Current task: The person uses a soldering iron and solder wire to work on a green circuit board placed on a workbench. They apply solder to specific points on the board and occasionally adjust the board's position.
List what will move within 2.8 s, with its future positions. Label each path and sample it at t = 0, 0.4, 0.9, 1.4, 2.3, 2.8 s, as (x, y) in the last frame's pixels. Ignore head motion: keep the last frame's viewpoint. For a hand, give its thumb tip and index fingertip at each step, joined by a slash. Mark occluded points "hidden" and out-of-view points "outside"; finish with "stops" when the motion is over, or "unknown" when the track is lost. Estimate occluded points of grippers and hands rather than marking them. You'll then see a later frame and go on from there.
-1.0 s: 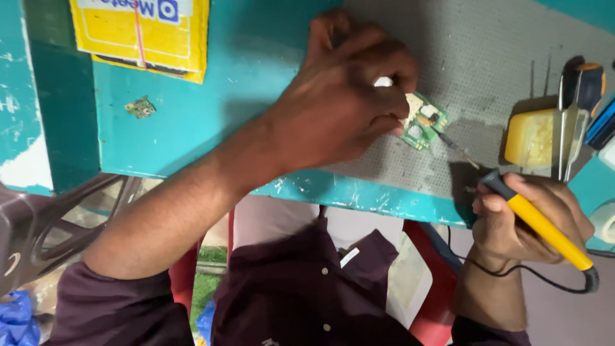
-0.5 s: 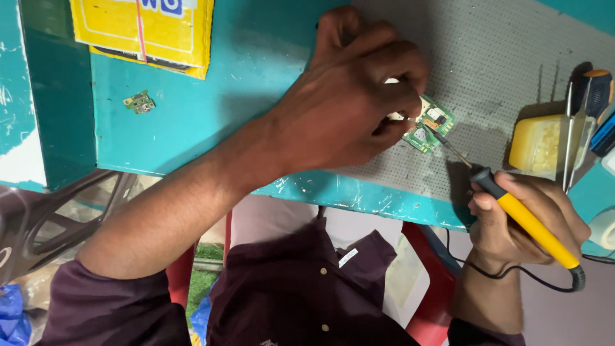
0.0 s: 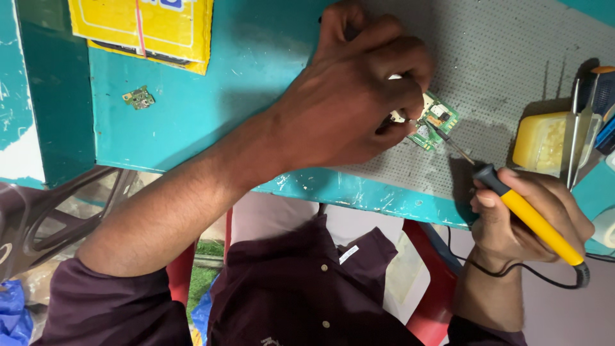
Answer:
left hand: (403, 124)/(397, 123) (404, 137)/(409, 128) (408, 133)/(399, 132) (413, 138)/(409, 129) (408, 143)/(404, 132) (411, 143)/(400, 134)

